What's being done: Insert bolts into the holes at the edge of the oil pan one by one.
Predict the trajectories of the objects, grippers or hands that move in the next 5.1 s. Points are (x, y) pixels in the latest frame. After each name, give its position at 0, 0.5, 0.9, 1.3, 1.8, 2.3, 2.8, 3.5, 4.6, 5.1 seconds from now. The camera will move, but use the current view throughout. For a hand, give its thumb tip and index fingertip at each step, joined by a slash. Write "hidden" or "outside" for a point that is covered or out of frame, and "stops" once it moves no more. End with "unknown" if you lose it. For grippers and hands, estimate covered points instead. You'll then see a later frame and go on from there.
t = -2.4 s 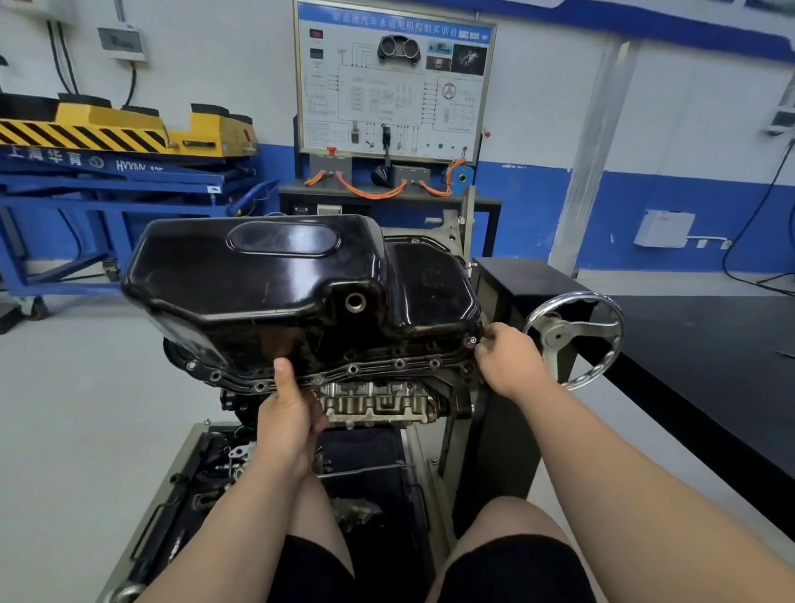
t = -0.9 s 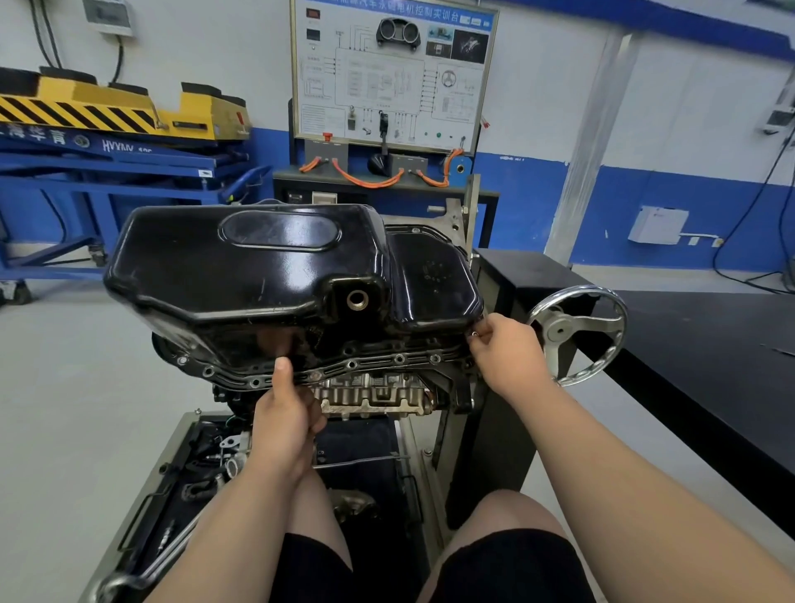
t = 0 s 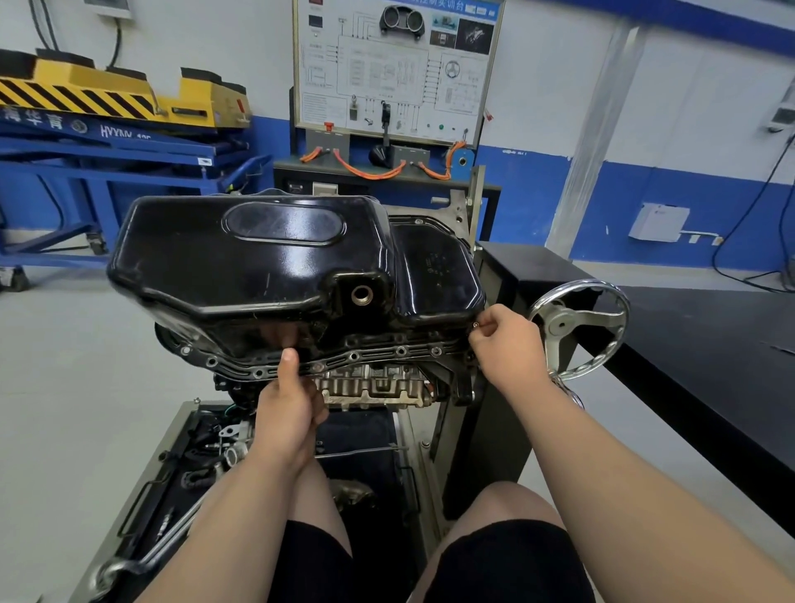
black oil pan: (301, 283) (293, 278) (309, 269) (302, 272) (298, 272) (288, 283) (289, 287) (303, 265) (305, 245) (305, 227)
small silver bolt: (476, 324) (480, 326) (485, 326) (489, 316) (494, 304) (483, 324) (477, 328) (477, 323) (478, 313) (486, 296)
left hand: (289, 348)/(306, 374) (275, 344)/(291, 371) (297, 336)/(290, 383) (295, 338)/(296, 379) (296, 334)/(313, 359) (284, 343)/(300, 373) (279, 350)/(298, 376) (286, 332)/(308, 356) (310, 330)/(314, 354) (307, 313)/(301, 342)
right hand: (476, 329)/(475, 325) (479, 329)/(481, 326) (483, 332)/(488, 333) (485, 279)/(488, 281) (499, 295)/(499, 305) (480, 325)/(478, 325) (478, 328)/(476, 329) (476, 320)/(482, 326) (477, 312)/(484, 322) (485, 296)/(487, 307)

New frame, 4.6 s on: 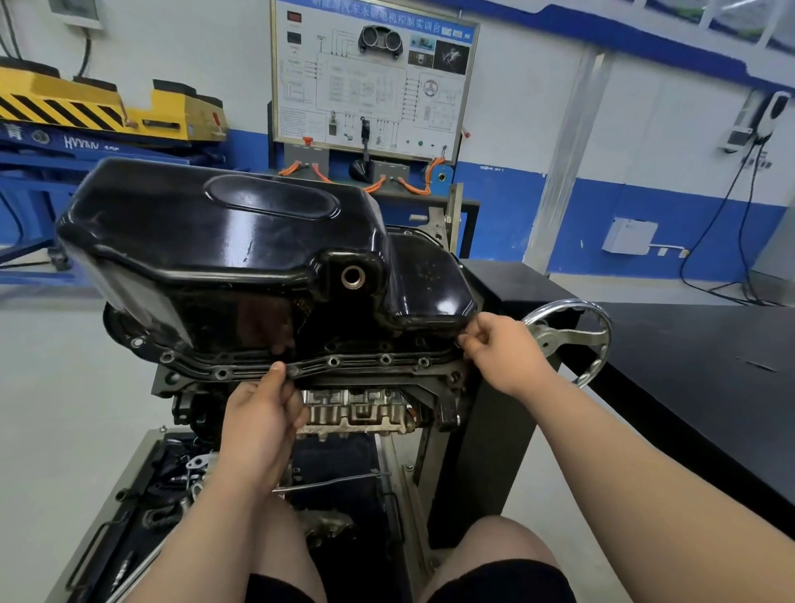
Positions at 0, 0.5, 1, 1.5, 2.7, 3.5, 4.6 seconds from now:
black oil pan: (276, 269) (274, 250) (276, 269) stops
small silver bolt: (461, 337) (469, 320) (464, 334) hidden (460, 354) hidden hidden
left hand: (281, 361)/(285, 388) (277, 342)/(269, 376) (280, 358)/(272, 387) (279, 365)/(271, 397) (274, 369)/(273, 397) (275, 371)/(282, 397) (275, 365)/(280, 398)
right hand: (460, 336)/(467, 347) (468, 319)/(470, 331) (460, 335)/(463, 337) (455, 338)/(471, 343) (456, 351)/(467, 347) (460, 348)/(475, 356) (463, 343)/(468, 345)

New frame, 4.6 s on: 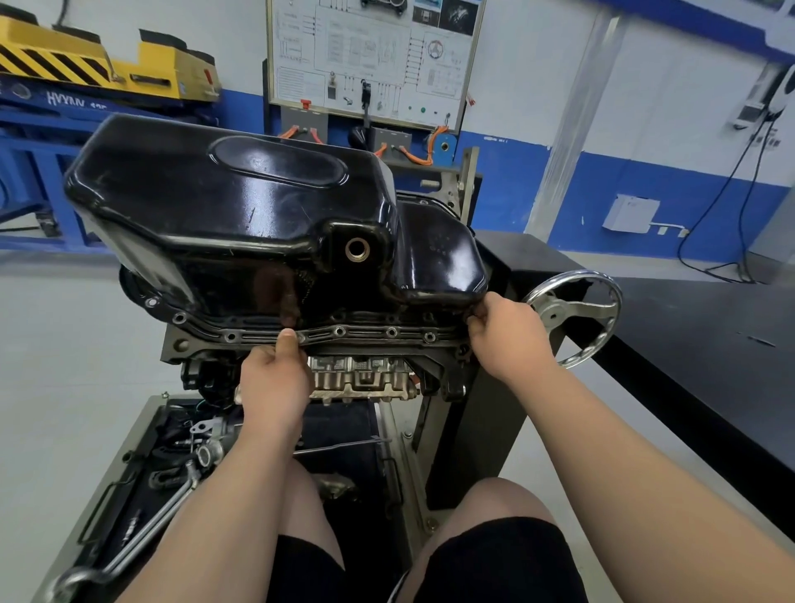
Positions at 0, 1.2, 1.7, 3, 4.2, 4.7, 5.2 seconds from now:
black oil pan: (283, 236) (285, 242) (285, 236) (281, 245) (281, 247) (248, 287) (221, 227)
left hand: (284, 329)/(289, 361) (285, 341)/(284, 374) (285, 339)/(299, 365) (301, 353)/(294, 365) (301, 356)/(289, 369) (295, 385)/(300, 398) (270, 391)/(264, 375)
right hand: (473, 310)/(478, 313) (471, 318)/(476, 322) (468, 316)/(475, 320) (468, 319)/(476, 331) (466, 319)/(482, 337) (302, 398)/(303, 381) (235, 362)/(201, 345)

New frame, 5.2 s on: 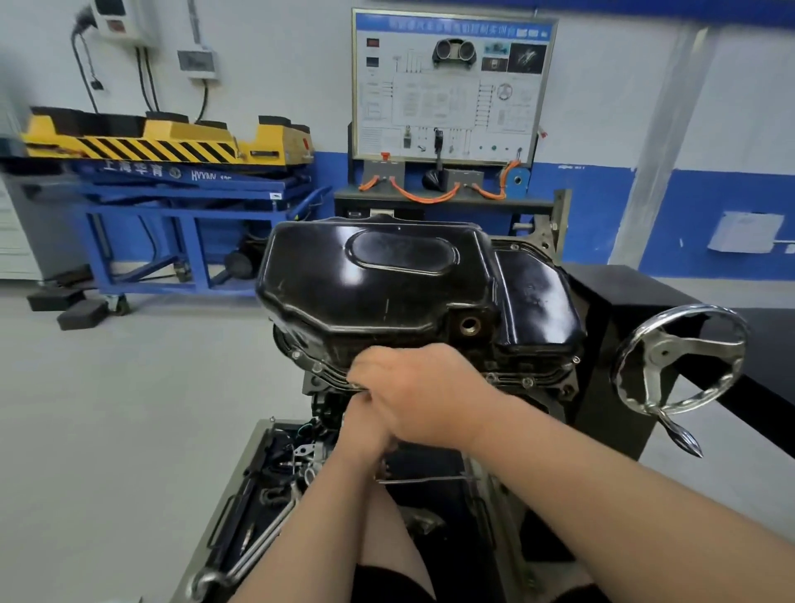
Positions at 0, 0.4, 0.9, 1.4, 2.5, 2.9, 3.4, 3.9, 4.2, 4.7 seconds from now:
black oil pan: (410, 302) (410, 302) (410, 302) (410, 302) (399, 283) (410, 261) (407, 274) (411, 266) (417, 257) (421, 243)
left hand: (387, 418)/(386, 402) (318, 429)/(331, 416) (301, 365)/(316, 383) (311, 344)/(304, 356) (303, 371)/(311, 372) (298, 343)/(306, 336) (309, 351)/(307, 364) (323, 351)/(321, 356) (315, 340)/(310, 344) (315, 328)/(310, 339)
right hand: (373, 390)/(344, 375) (359, 320)/(343, 334) (358, 312)/(345, 336) (362, 316)/(352, 343) (290, 297)/(258, 255) (293, 271)/(267, 231) (287, 290)/(263, 253) (293, 281)/(271, 248) (291, 275)/(275, 241) (292, 263)/(278, 227)

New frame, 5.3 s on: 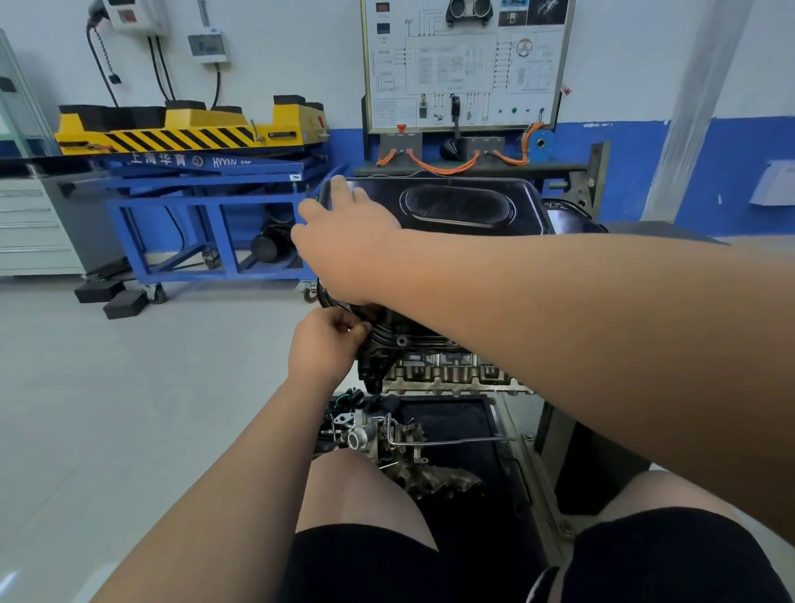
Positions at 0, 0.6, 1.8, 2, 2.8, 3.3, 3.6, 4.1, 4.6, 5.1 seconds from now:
left hand: (364, 325)/(361, 333) (361, 319)/(358, 325) (361, 329)/(359, 334) (362, 328)/(361, 332) (362, 331)/(363, 336) (361, 327)/(360, 335) (362, 327)/(355, 333) (361, 327)/(352, 331) (333, 344)/(335, 347) (338, 333)/(341, 335)
right hand: (342, 256)/(312, 231) (341, 250)/(313, 227) (331, 264)/(307, 234) (330, 259)/(306, 229) (331, 263)/(307, 233) (329, 261)/(306, 229) (330, 262)/(303, 230) (326, 263)/(306, 239) (309, 272)/(302, 255) (308, 267)/(304, 253)

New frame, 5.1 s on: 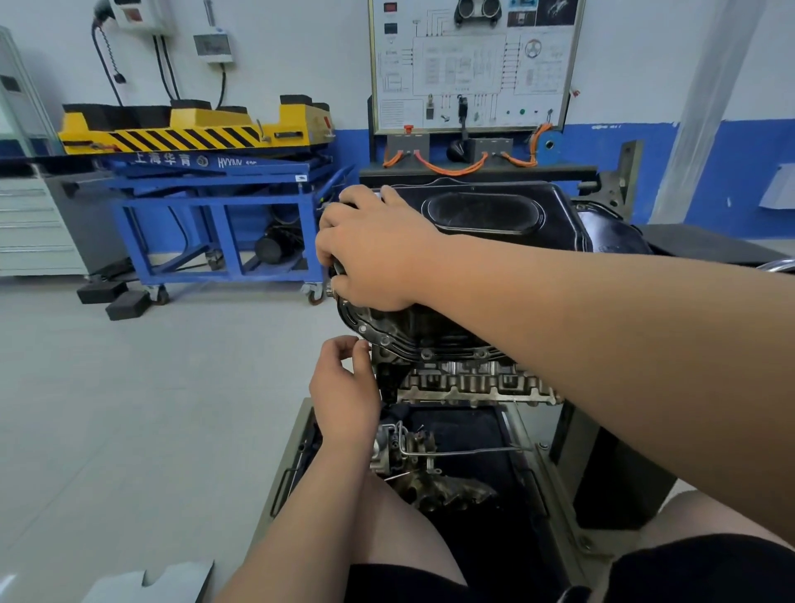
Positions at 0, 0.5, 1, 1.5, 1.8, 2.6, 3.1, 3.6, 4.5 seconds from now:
black oil pan: (484, 237) (485, 209) (484, 208) (484, 227) (484, 226) (482, 227) (484, 226) (484, 230) (485, 239)
small silver bolt: (366, 344) (368, 332) (384, 319) (383, 320) (382, 331) (388, 319) (383, 324) stops
left hand: (357, 342)/(361, 345) (360, 331)/(364, 334) (374, 314)/(374, 317) (381, 318)/(377, 327) (371, 328)/(372, 339) (386, 325)/(383, 327) (387, 322)/(384, 325) (385, 321)/(376, 316) (382, 324)/(388, 325)
right hand: (330, 272)/(324, 257) (334, 245)/(330, 236) (337, 240)/(332, 230) (342, 255)/(329, 234) (345, 247)/(329, 229) (341, 250)/(324, 229) (342, 249)/(328, 233) stops

